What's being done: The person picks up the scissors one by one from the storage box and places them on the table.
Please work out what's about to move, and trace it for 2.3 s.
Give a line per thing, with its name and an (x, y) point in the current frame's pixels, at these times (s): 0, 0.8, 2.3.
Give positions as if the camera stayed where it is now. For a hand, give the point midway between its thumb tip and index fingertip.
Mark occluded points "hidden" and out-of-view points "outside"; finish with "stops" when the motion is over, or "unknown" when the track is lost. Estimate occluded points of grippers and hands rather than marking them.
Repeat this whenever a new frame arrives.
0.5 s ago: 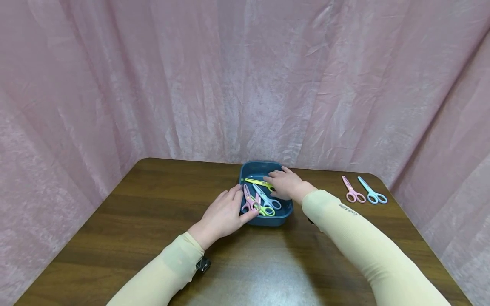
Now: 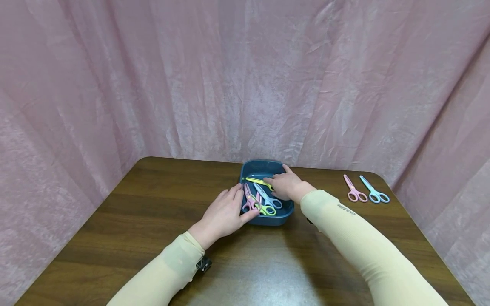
yellow craft scissors: (263, 183) (262, 184) (281, 168)
right hand: (265, 187) (264, 188) (279, 176)

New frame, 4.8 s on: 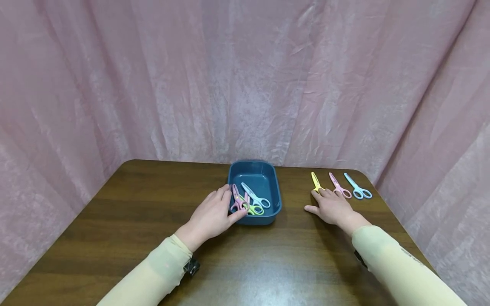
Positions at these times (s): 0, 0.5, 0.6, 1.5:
yellow craft scissors: (317, 185) (319, 184) (318, 184) (315, 174)
right hand: (306, 199) (307, 197) (307, 197) (296, 187)

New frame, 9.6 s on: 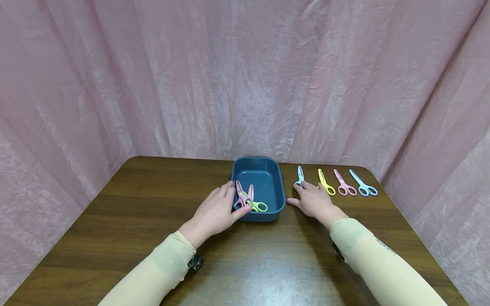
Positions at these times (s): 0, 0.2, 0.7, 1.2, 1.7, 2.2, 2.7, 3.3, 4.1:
pink craft scissors: (241, 195) (241, 195) (241, 195) (241, 195) (241, 195) (241, 194) (244, 191) (242, 190) (247, 187)
right hand: (288, 192) (289, 192) (290, 190) (275, 182) (252, 196) (245, 205) (246, 200) (239, 199) (245, 198)

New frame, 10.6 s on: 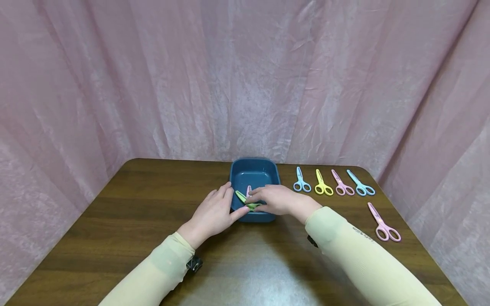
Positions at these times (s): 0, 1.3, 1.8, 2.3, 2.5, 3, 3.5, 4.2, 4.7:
light green craft scissors: hidden (252, 192) (253, 188) (267, 178) (275, 181) (294, 185) (312, 192) (346, 209) (353, 215)

